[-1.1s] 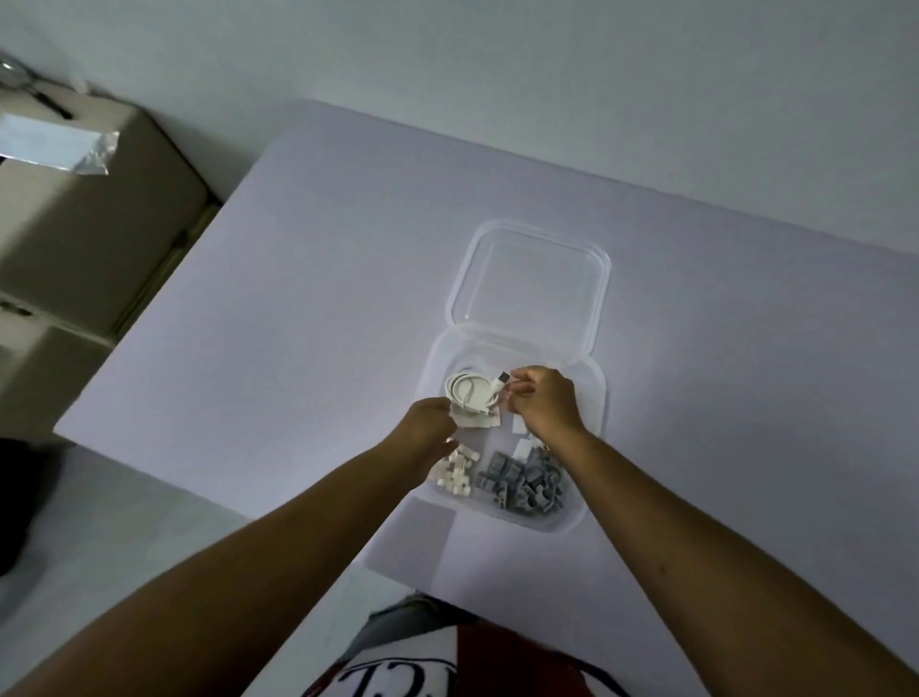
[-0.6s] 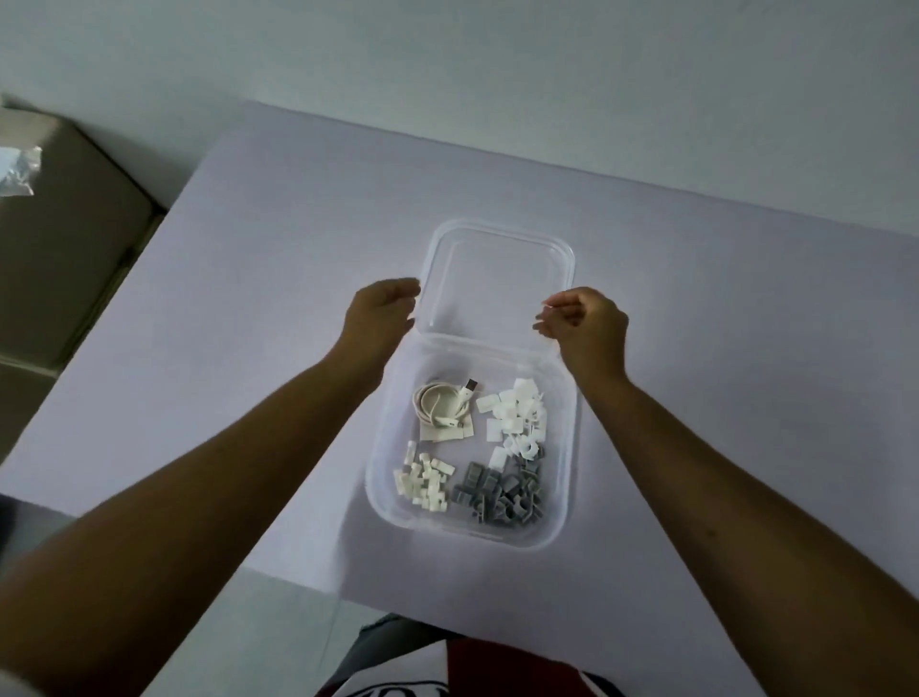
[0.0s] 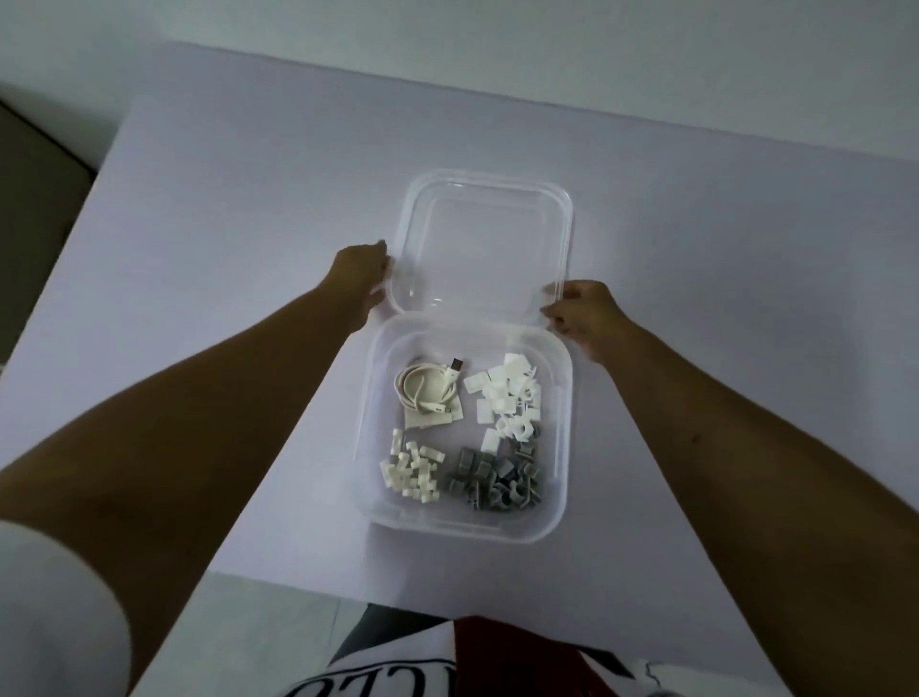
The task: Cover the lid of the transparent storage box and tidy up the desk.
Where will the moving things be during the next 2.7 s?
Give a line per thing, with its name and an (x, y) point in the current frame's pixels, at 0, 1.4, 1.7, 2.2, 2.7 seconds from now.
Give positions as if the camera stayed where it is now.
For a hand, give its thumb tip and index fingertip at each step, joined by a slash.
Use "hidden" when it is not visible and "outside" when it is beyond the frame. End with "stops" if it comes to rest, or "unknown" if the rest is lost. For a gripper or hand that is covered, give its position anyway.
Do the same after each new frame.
transparent plastic lid: (481, 247) (467, 427) (501, 400) (678, 277) (682, 259)
transparent storage box with cable and clips: (465, 428) (468, 434) (498, 406) (665, 297) (668, 280)
left hand: (386, 247)/(400, 259) (380, 451)/(358, 392) (425, 411)/(398, 356) (610, 284)/(574, 236) (619, 270)/(584, 230)
right hand: (542, 315)/(546, 296) (538, 436)/(584, 383) (582, 405)/(617, 366) (755, 296)/(762, 276) (758, 269)/(769, 254)

